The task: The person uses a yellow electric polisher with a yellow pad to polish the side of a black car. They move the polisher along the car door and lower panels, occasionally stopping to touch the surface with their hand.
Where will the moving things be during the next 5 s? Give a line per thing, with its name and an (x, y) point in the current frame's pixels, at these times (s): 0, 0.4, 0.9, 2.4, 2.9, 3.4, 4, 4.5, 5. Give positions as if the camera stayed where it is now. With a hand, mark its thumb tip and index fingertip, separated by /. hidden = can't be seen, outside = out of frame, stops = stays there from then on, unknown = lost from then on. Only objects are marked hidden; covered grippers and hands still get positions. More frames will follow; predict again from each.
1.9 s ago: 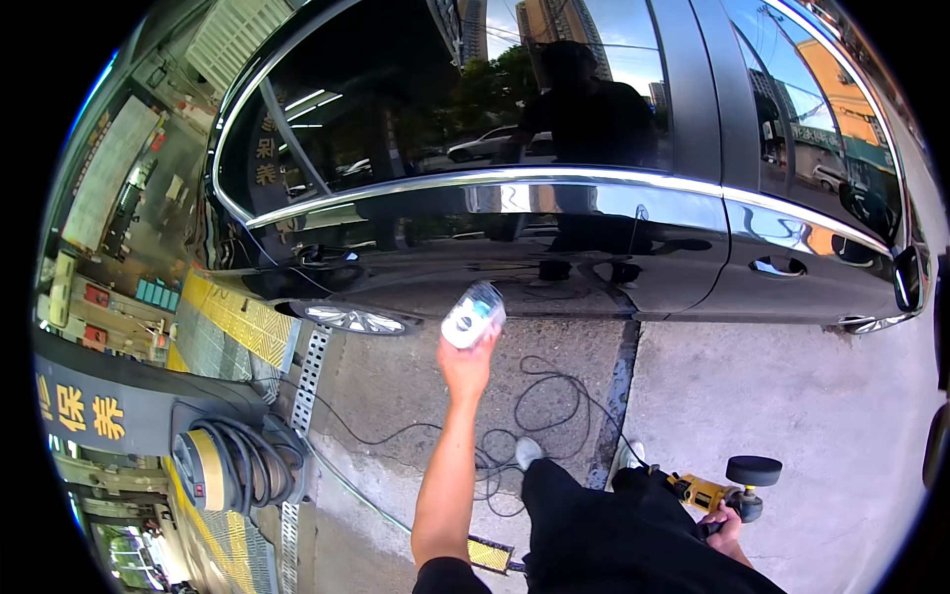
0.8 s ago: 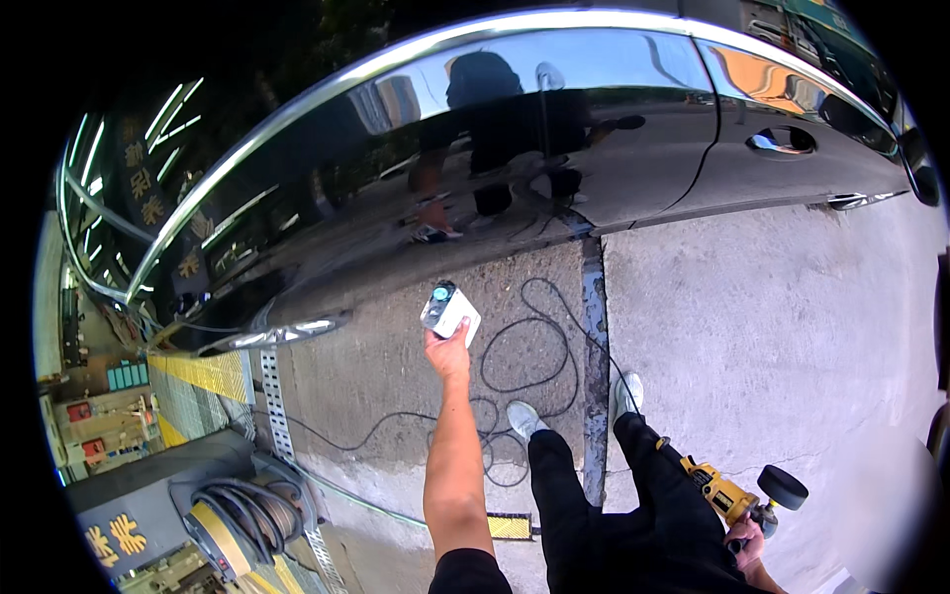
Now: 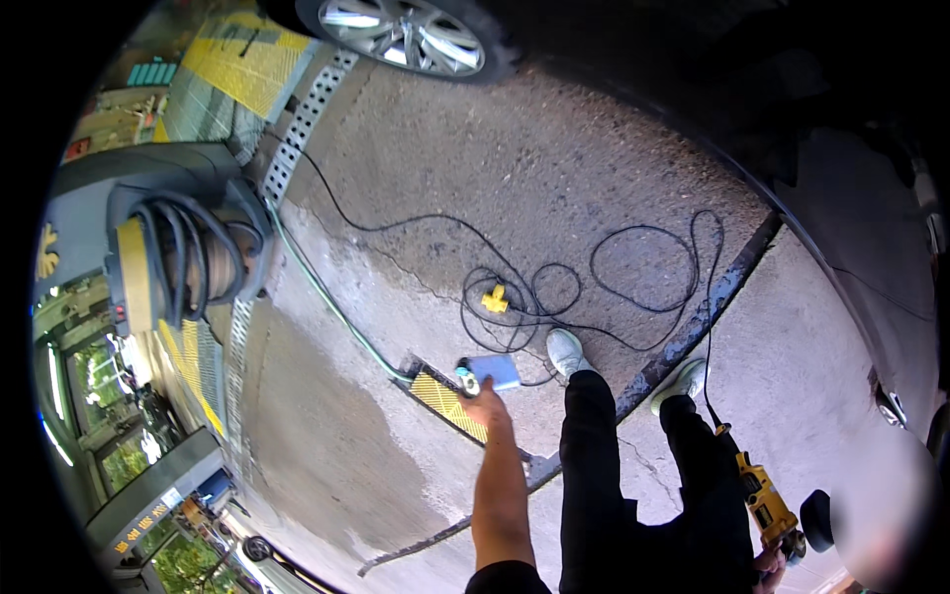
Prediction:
yellow electric polisher: (772, 509) (774, 501) (753, 430) hidden hidden hidden hidden hidden hidden
small rectangular polish bottle: (488, 373) (423, 339) (413, 350) stops
left hand: (489, 376)/(462, 388) (425, 343)/(422, 357) (561, 392)/(570, 394) unknown
right hand: (781, 545)/(781, 539) (782, 544)/(778, 543) (760, 465)/(765, 482) (892, 357)/(892, 334) (882, 324)/(883, 307) (871, 418)/(873, 400) (870, 278)/(877, 252) (860, 423)/(863, 427) (881, 262)/(886, 244)

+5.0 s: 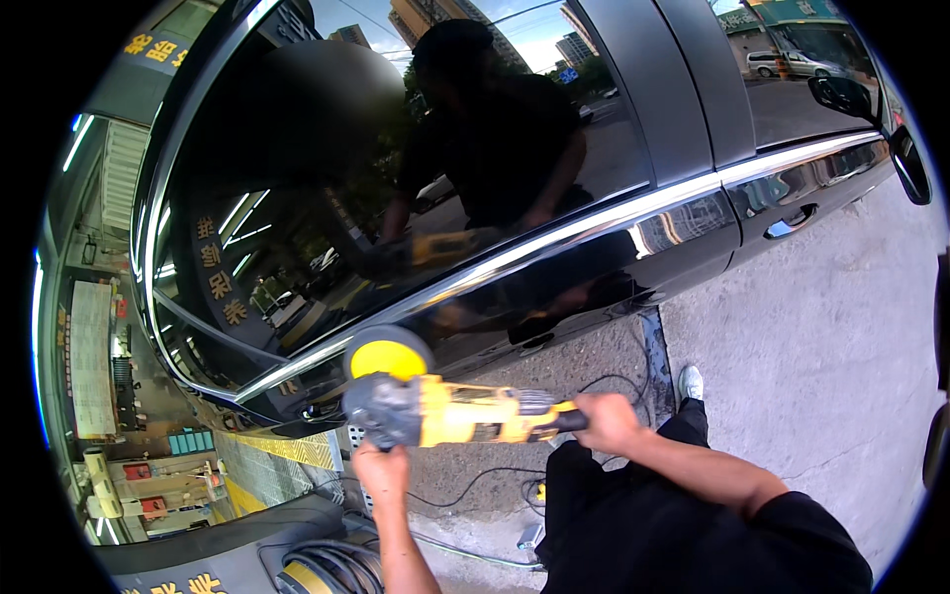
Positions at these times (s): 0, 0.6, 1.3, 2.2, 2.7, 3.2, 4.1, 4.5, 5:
yellow electric polisher: (445, 410) (762, 280) (465, 403) (708, 324) (486, 399) (768, 280) (580, 352) (799, 259) (550, 366)
left hand: (393, 444)/(394, 433) (737, 286)/(732, 279) (412, 435)/(408, 428) (680, 366)/(674, 350) (440, 430)/(439, 424) (735, 296)/(730, 290) (526, 399)/(517, 390) (782, 262)/(781, 263) (477, 420)/(465, 410)
right hand: (581, 427)/(581, 414) (756, 389)/(757, 384) (580, 430)/(585, 420) (711, 389)/(712, 377) (624, 419)/(627, 406) (763, 396)/(768, 390) (686, 402)/(683, 391) (785, 371)/(794, 374) (634, 428)/(635, 413)

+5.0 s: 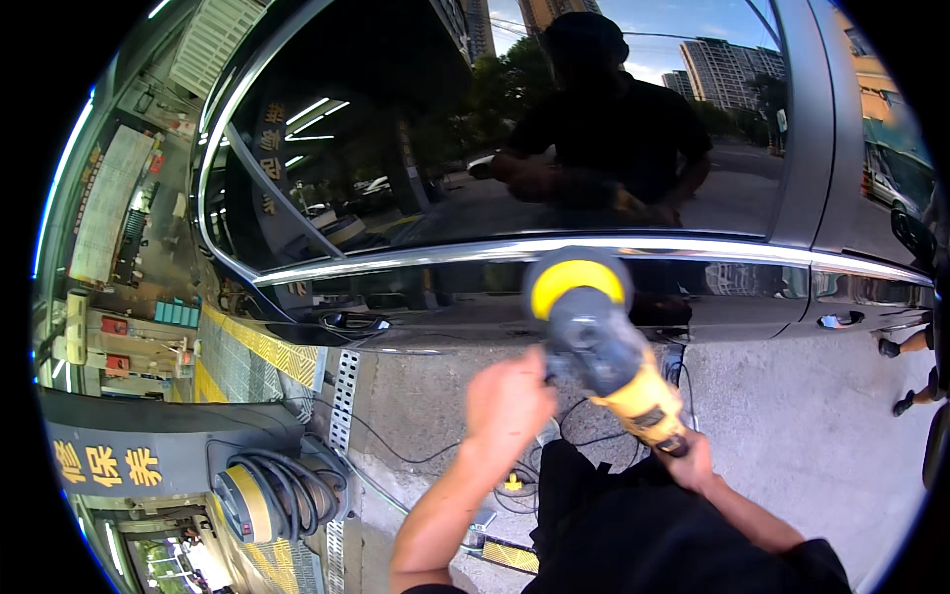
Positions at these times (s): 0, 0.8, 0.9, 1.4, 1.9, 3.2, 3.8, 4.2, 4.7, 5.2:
yellow electric polisher: (612, 361) (584, 388) (654, 386) (484, 366) (618, 359) (757, 361) (762, 356) (513, 360) (491, 337) (363, 344)
left hand: (536, 386)/(528, 372) (541, 403)/(532, 396) (610, 410)/(603, 401) (422, 380)/(422, 378) (554, 380)/(546, 375) (751, 391)/(743, 372) (735, 380)/(734, 366) (448, 387)/(442, 375) (428, 368)/(423, 358) (335, 345)/(331, 344)
right hand: (655, 449)/(660, 434) (673, 430)/(674, 420) (716, 431)/(718, 426) (607, 427)/(611, 413) (693, 443)/(696, 433) (723, 447)/(727, 438) (732, 448)/(736, 433) (608, 429)/(619, 416) (601, 403)/(612, 388) (483, 398)/(490, 381)

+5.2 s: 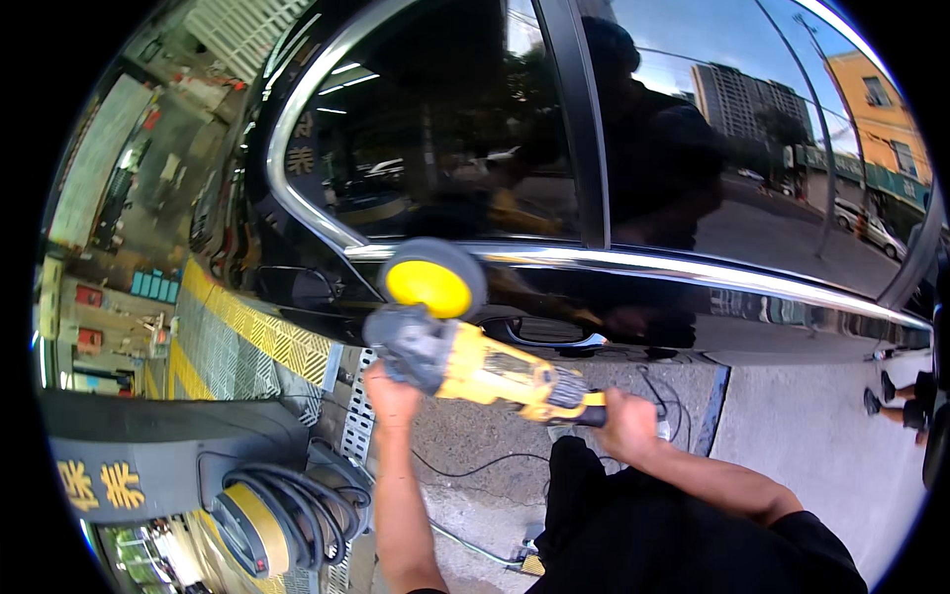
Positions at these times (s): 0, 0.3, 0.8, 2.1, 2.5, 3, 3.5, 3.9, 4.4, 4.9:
yellow electric polisher: (463, 359) (440, 361) (647, 378) (783, 387) (635, 404) (534, 398) (706, 412) (477, 360) (606, 367) (817, 373)
left hand: (425, 359)/(415, 356) (396, 367)/(394, 364) (563, 411)/(555, 393) (766, 408)/(766, 401) (603, 438)/(595, 432) (504, 407)/(503, 398) (674, 427)/(668, 424) (418, 375)/(418, 374) (557, 389)/(558, 388) (840, 379)/(831, 367)
right hand: (598, 422)/(608, 405) (587, 431)/(596, 412) (687, 469)/(687, 459) (764, 452)/(767, 444) (710, 437)/(712, 427) (662, 432)/(667, 419) (759, 441)/(764, 436) (617, 419)/(627, 403) (698, 440)/(707, 425) (768, 450)/(771, 445)

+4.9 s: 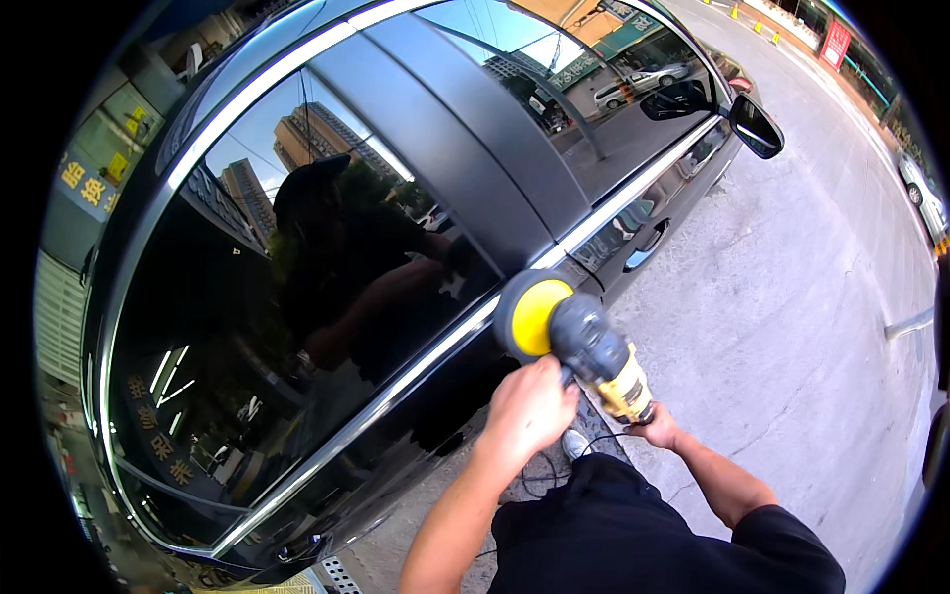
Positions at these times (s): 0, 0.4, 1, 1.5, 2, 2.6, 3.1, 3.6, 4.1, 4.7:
yellow electric polisher: (592, 350) (617, 357) (426, 509) (432, 501) (640, 282) (532, 447) (585, 543) (572, 545) (601, 491) (521, 431)
left hand: (571, 387)/(553, 382) (608, 389)/(602, 384) (417, 554)/(409, 554) (420, 548)/(414, 545) (628, 316)/(623, 313) (548, 496)/(536, 498) (598, 580)/(593, 583) (601, 571)/(594, 575) (624, 525)/(612, 526) (516, 468)/(507, 465)
right hand: (626, 430)/(628, 422) (620, 443)/(619, 427) (505, 479)/(501, 468) (543, 459)/(537, 446) (688, 365)/(688, 358) (623, 409)/(615, 402) (661, 477)/(646, 477) (714, 481)/(725, 479) (691, 510)/(678, 498) (590, 405)/(584, 395)

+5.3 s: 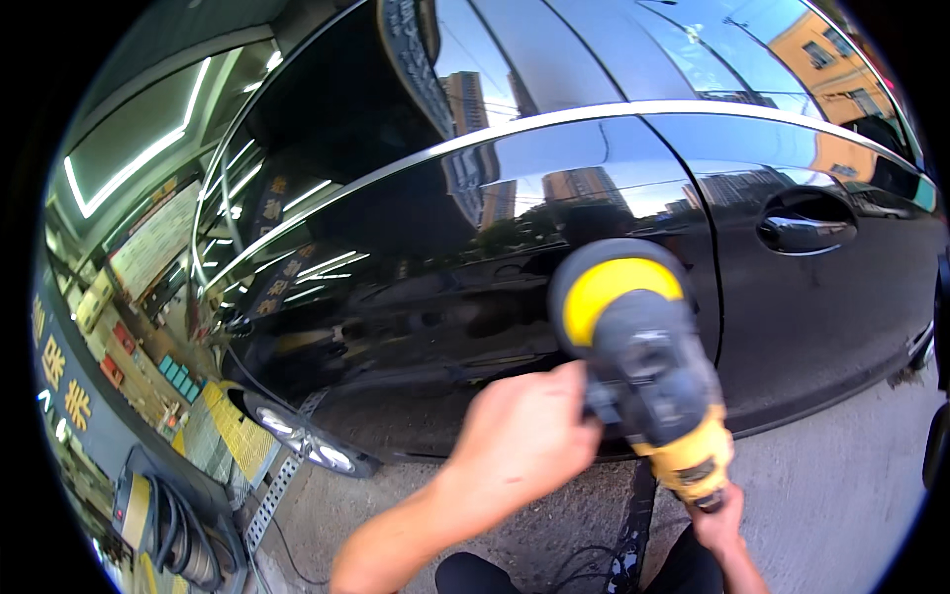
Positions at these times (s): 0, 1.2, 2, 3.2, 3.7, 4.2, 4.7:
yellow electric polisher: (658, 379) (669, 389) (401, 392) (384, 410) (538, 408) (423, 411) (743, 407)
left hand: (579, 423)/(566, 398) (591, 431)/(563, 420) (342, 412)/(329, 400) (335, 435)/(332, 422) (454, 435)/(441, 429) (368, 427)/(363, 417) (664, 442)/(660, 438)
right hand: (682, 500)/(684, 486) (681, 517)/(682, 501) (542, 467)/(550, 454) (534, 448)/(534, 437) (617, 498)/(617, 478) (574, 471)/(575, 459) (714, 510)/(726, 487)

